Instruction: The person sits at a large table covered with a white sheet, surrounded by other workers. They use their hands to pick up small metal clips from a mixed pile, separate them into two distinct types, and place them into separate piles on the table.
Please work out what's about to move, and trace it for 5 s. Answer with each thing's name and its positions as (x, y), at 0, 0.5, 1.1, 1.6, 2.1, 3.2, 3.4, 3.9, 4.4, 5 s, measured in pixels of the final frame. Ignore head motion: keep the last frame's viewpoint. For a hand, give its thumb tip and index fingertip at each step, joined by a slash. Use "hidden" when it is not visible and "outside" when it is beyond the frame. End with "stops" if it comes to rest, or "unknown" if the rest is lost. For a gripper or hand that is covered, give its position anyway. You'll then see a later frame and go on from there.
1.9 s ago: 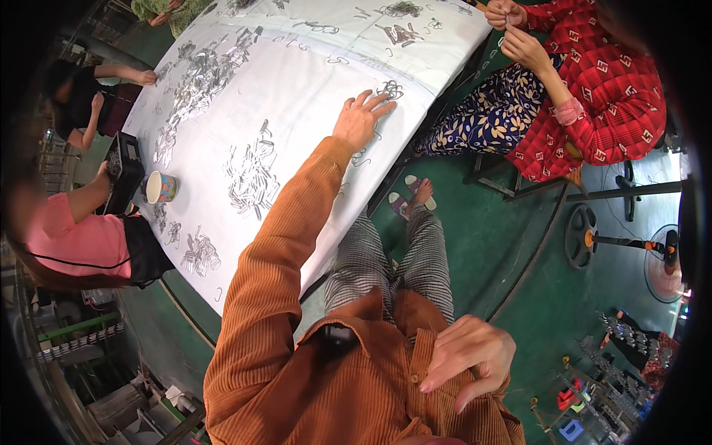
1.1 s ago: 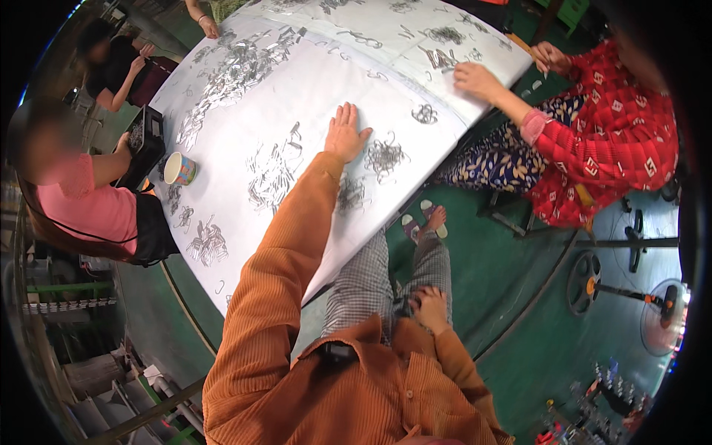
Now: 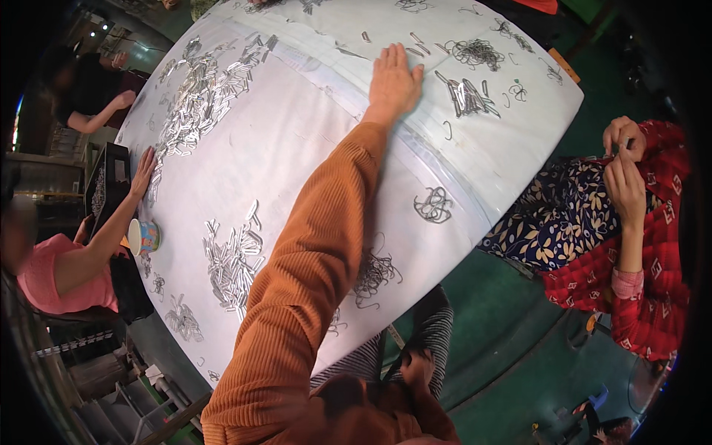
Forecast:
smaller bunch of dark wire clips: (334, 322) (334, 322) (334, 322) (324, 313) (314, 320) (295, 347) (281, 341) (281, 341) (285, 348) (251, 361)
left hand: (420, 65)/(396, 44) (258, 105)/(259, 83) (317, 308)/(262, 277) (342, 312)/(335, 286) (304, 302)/(304, 286) (298, 344)/(294, 335) (260, 334)/(258, 327) (278, 314)/(272, 304) (301, 335)/(297, 320) (300, 345)/(298, 334)
right hand: (406, 357)/(407, 353) (411, 353)/(412, 350) (419, 352)/(418, 348) (415, 351)/(415, 346) (405, 352)/(405, 347) (417, 341)/(417, 337) (416, 340)/(415, 336) (414, 342)/(413, 337) (416, 341)/(415, 337) (423, 331)/(422, 327)

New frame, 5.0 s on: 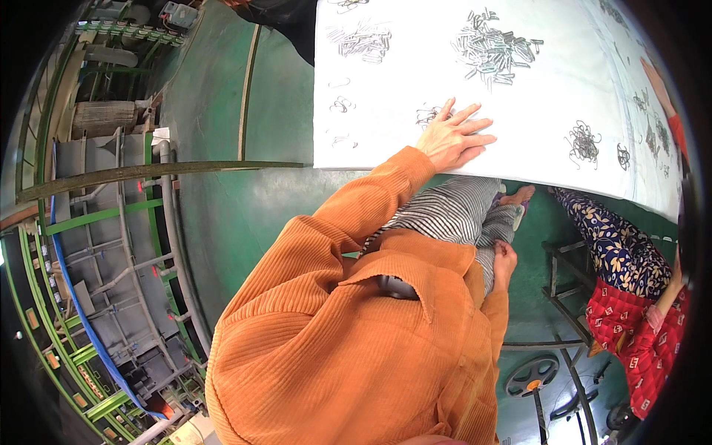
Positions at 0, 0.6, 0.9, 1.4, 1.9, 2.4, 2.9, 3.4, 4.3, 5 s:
larger bunch of dark wire clips: (583, 142) (583, 142) (583, 142) (587, 148) (544, 131) (520, 133) (520, 133) (520, 133) (516, 140) (480, 88)
pile of flat silver clips: (494, 50) (494, 50) (494, 50) (494, 50) (494, 50) (494, 50) (502, 51) (541, 66) (564, 74) (564, 74)
left hand: (477, 148)/(488, 136) (526, 180)/(538, 136) (584, 179)/(596, 134) (588, 159)/(595, 158) (549, 151)/(558, 149) (503, 109)/(502, 70) (492, 84)/(502, 31) (539, 94)/(551, 51) (509, 181)/(535, 177) (484, 110)/(501, 110)

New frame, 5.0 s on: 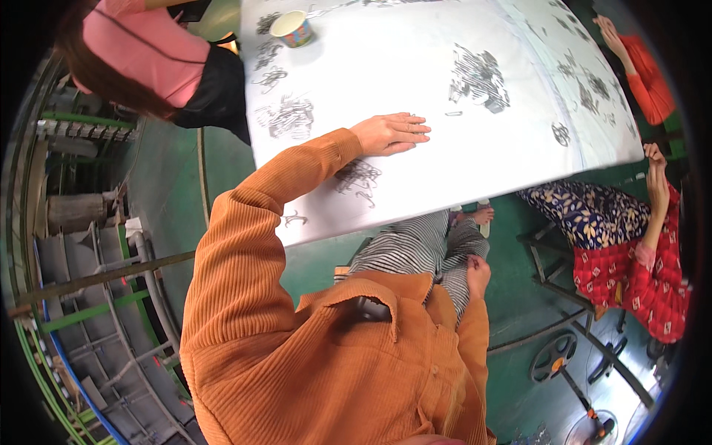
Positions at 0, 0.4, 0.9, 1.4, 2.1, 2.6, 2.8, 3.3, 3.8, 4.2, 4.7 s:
smaller bunch of dark wire clips: (357, 175) (357, 175) (352, 201) hidden hidden (346, 192) stops
larger bunch of dark wire clips: (405, 127) (389, 133) (389, 133) (406, 135) (392, 146) (381, 154) stops
left hand: (413, 146)/(429, 140) (364, 130)/(373, 122) (369, 206)/(377, 189) (431, 142)/(419, 102) (391, 163)/(406, 146) (487, 179)/(470, 135) (501, 138)/(465, 86) (503, 95)/(477, 53) (481, 168)/(487, 141) (472, 181)/(480, 154) (482, 182)/(488, 155)
right hand: (471, 259)/(471, 257) (472, 256)/(473, 254) (476, 251)/(477, 249) (471, 237)/(471, 233) (472, 238)/(471, 234) (476, 244)/(476, 240) (477, 247)/(477, 244) (483, 259)/(485, 255) (458, 263)/(459, 258) (458, 268)/(456, 265) (509, 238)/(506, 235)

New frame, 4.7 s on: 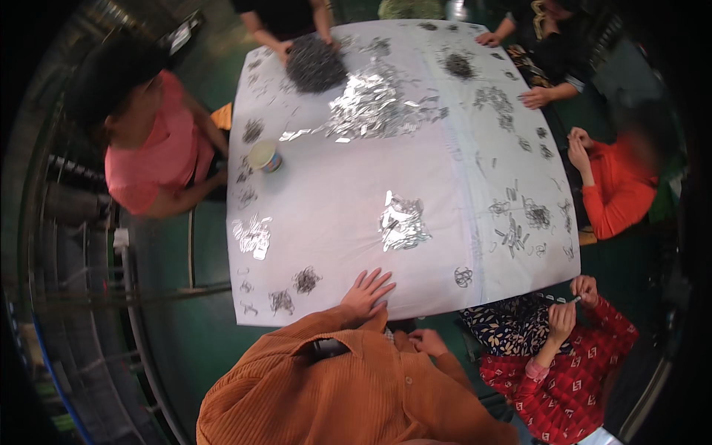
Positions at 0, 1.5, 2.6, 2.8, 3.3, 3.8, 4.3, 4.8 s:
left hand: (384, 303)/(393, 283) (291, 303)/(267, 308) (281, 296)/(271, 285) stops
right hand: (410, 339)/(410, 335) (392, 288)/(376, 279) (387, 288)/(374, 274) (382, 288)/(372, 273) (382, 283)/(371, 273) (381, 284)/(371, 268) (365, 292)/(360, 287) outside/(366, 435)

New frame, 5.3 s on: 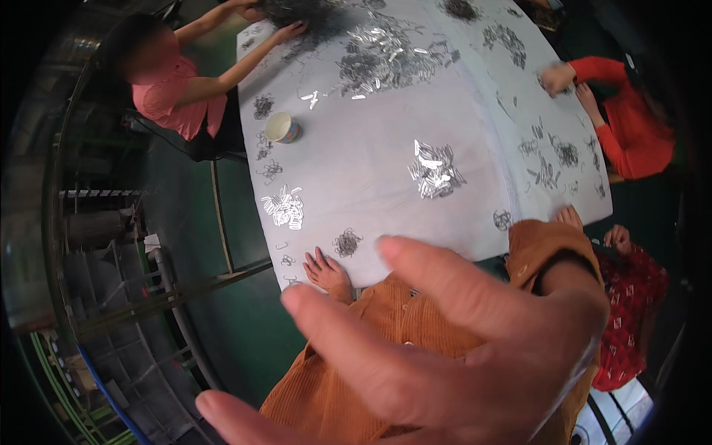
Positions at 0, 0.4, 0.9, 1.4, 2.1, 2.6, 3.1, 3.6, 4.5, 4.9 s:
right hand: (422, 406)/(392, 407) (459, 413)/(430, 427) (509, 407)/(486, 438) (413, 202)/(411, 175) (410, 210)/(403, 188) (413, 209)/(405, 190) (411, 208)/(404, 190) (415, 184)/(407, 165) (408, 224)/(396, 211) (409, 224)/(396, 211)

